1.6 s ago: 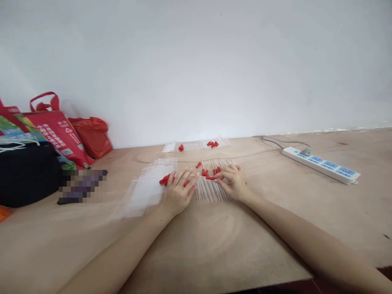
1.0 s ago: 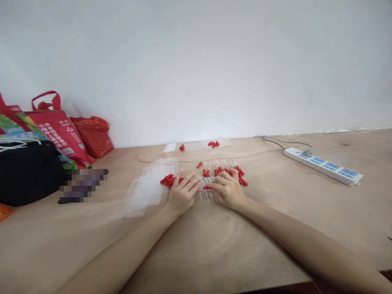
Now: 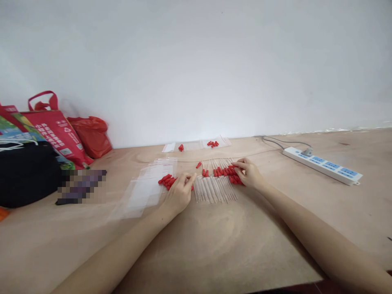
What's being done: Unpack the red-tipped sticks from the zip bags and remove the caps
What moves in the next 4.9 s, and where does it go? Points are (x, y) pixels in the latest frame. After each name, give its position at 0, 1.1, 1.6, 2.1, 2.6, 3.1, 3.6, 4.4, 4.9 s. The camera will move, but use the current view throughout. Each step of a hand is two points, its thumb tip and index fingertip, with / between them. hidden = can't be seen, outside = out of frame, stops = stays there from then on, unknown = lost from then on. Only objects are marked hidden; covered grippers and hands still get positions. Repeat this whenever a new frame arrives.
red cap: (235, 164) (235, 176) hidden hidden hidden hidden hidden hidden hidden
clear stick: (194, 177) (205, 186) hidden hidden hidden hidden hidden hidden hidden
red cap: hidden hidden hidden (238, 169) (210, 183) (209, 188) (211, 189) (242, 169) (244, 177)
clear stick: hidden hidden hidden hidden (201, 184) (201, 189) (203, 190) (213, 176) (223, 188)
left hand: (191, 183)/(199, 176) (218, 201)/(216, 189) (216, 214)/(214, 188) (208, 197)/(210, 186) (202, 185)/(205, 180) (202, 188)/(204, 189) (199, 188)/(201, 190) (210, 180)/(215, 178) (231, 199)/(226, 194)
right hand: (236, 168)/(230, 166) (231, 176)/(234, 176) (236, 168)/(239, 169) (237, 166)/(237, 170) (215, 183)/(214, 184) (211, 188)/(211, 189) (218, 186)/(216, 189) (242, 169)/(245, 169) (243, 179)/(246, 179)

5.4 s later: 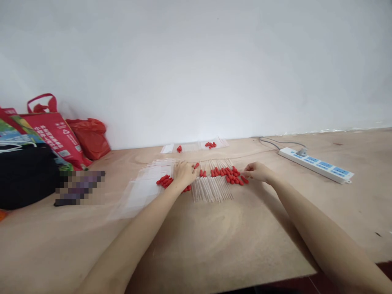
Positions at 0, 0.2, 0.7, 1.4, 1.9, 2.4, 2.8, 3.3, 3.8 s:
red cap: (202, 173) (202, 173) (196, 169) (194, 193) (190, 193) (171, 178) (174, 179) hidden hidden
clear stick: hidden hidden (201, 164) (202, 192) (204, 192) (223, 179) (219, 188) hidden hidden
red cap: (205, 173) (205, 173) (205, 173) (205, 173) (205, 173) (205, 173) (205, 173) (205, 173) (196, 167)
left hand: (197, 169)/(196, 169) (199, 168)/(196, 170) (198, 168)/(195, 171) (195, 193)/(196, 191) (187, 192)/(188, 195) (169, 182)/(174, 174) (179, 180)/(178, 176) (199, 173)/(195, 176) (198, 169)/(196, 171)
right hand: (242, 174)/(245, 177) (241, 172)/(244, 175) (235, 166)/(235, 168) (204, 193)/(203, 191) (215, 188)/(212, 189) (227, 179)/(223, 180) (221, 187)/(220, 186) (225, 176)/(224, 180) (225, 173)/(223, 171)

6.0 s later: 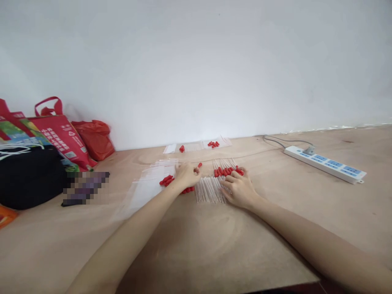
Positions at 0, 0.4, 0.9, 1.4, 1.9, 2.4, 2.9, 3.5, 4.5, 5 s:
red cap: hidden hidden (205, 166) (196, 189) (198, 194) (198, 198) (179, 172) hidden hidden hidden
clear stick: hidden hidden (208, 156) (208, 190) (206, 194) (206, 196) (226, 176) (217, 190) hidden hidden
red cap: hidden hidden hidden hidden hidden hidden hidden hidden (218, 162) (214, 189)
clear stick: hidden hidden hidden hidden hidden hidden hidden hidden (210, 158) (203, 190)
left hand: (201, 173)/(199, 176) (219, 170)/(211, 173) (205, 168)/(204, 172) (193, 190)/(192, 192) (197, 194)/(199, 194) (193, 196)/(196, 199) (179, 173)/(179, 172) (203, 195)/(199, 196) (185, 186)/(182, 189) (198, 194)/(200, 186)
right hand: (220, 187)/(221, 187) (222, 205)/(218, 181) (230, 206)/(220, 178) (210, 193)/(206, 183) (209, 194)/(207, 193) (214, 194)/(212, 194) (229, 176)/(226, 177) (218, 189)/(221, 186) (214, 164)/(219, 165) (215, 190)/(213, 186)

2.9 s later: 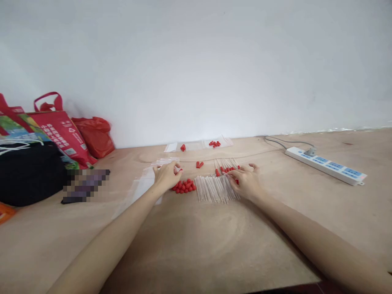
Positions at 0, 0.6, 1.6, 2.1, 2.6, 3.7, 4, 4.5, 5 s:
clear stick: (228, 176) (219, 189) hidden hidden hidden hidden hidden hidden hidden
red cap: hidden hidden (220, 162) (216, 188) (211, 197) (244, 163) (246, 172) hidden hidden
clear stick: hidden hidden (212, 158) (205, 189) (203, 198) (196, 183) (199, 191) hidden hidden
left hand: (181, 172)/(181, 171) (205, 195)/(201, 195) (187, 185)/(184, 188) (200, 194)/(202, 185) (200, 197)/(201, 200) (194, 189)/(201, 184) (201, 196)/(204, 185) (201, 196)/(203, 189) (204, 202)/(203, 188)
right hand: (231, 176)/(227, 176) (220, 189)/(222, 186) (216, 163)/(220, 164) (217, 189)/(216, 186) (215, 195)/(215, 198) (245, 166)/(246, 166) (244, 173)/(246, 174) (244, 168)/(249, 175) (238, 167)/(242, 171)

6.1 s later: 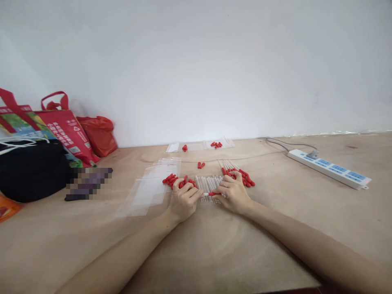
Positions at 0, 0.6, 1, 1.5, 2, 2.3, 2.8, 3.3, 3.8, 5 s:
red cap: (213, 194) (237, 167) (244, 166) (243, 171) hidden hidden hidden hidden hidden hidden
clear stick: (205, 194) (196, 181) (209, 183) (219, 192) hidden hidden hidden hidden hidden hidden
red cap: hidden hidden hidden hidden hidden hidden (232, 171) (212, 192) (230, 173) (232, 171)
clear stick: hidden hidden hidden hidden hidden hidden (226, 165) (204, 193) (189, 185) (203, 180)
left hand: (202, 192)/(202, 195) (193, 190)/(202, 181) (209, 185)/(214, 186) (229, 205)/(226, 192) (241, 206)/(231, 183) (238, 202)/(229, 181) (202, 193)/(202, 183) (202, 190)/(202, 192) (184, 186)/(186, 188) (202, 183)/(207, 184)
right hand: (211, 195)/(214, 196) (239, 171)/(233, 167) (244, 169)/(245, 168) (241, 171)/(243, 172) (245, 167)/(248, 172) (242, 170)/(246, 175) (233, 169)/(235, 172) (212, 193)/(212, 191) (233, 177)/(230, 176) (232, 175)/(231, 176)

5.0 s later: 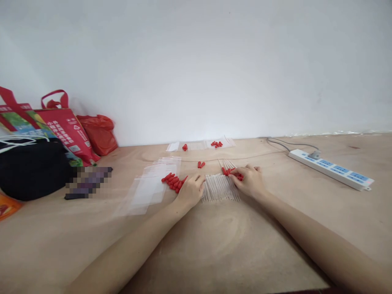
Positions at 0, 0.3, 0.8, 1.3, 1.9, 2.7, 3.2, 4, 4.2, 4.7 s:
red cap: (232, 171) (242, 168) (249, 172) hidden hidden hidden hidden hidden hidden hidden
clear stick: (203, 180) (207, 189) hidden hidden hidden hidden hidden hidden hidden hidden
red cap: hidden hidden hidden hidden hidden (219, 180) (202, 188) (179, 194) (179, 190) (178, 171)
clear stick: hidden hidden hidden hidden hidden (215, 166) (212, 186) (220, 185) (219, 179) (211, 186)
left hand: (201, 183)/(206, 184) (211, 193)/(209, 190) (210, 203)/(207, 189) (204, 201)/(204, 190) (202, 199)/(201, 187) (203, 194)/(203, 185) (201, 189)/(200, 190) (180, 194)/(183, 196) (175, 192)/(182, 189) (179, 173)/(178, 170)
right hand: (231, 175)/(231, 176) (243, 168)/(244, 170) (249, 168)/(251, 175) (249, 168)/(249, 172) (236, 168)/(239, 169) (216, 174)/(214, 178) (213, 185)/(213, 184) (225, 186)/(223, 188) (225, 181)/(222, 181) (213, 184)/(211, 185)

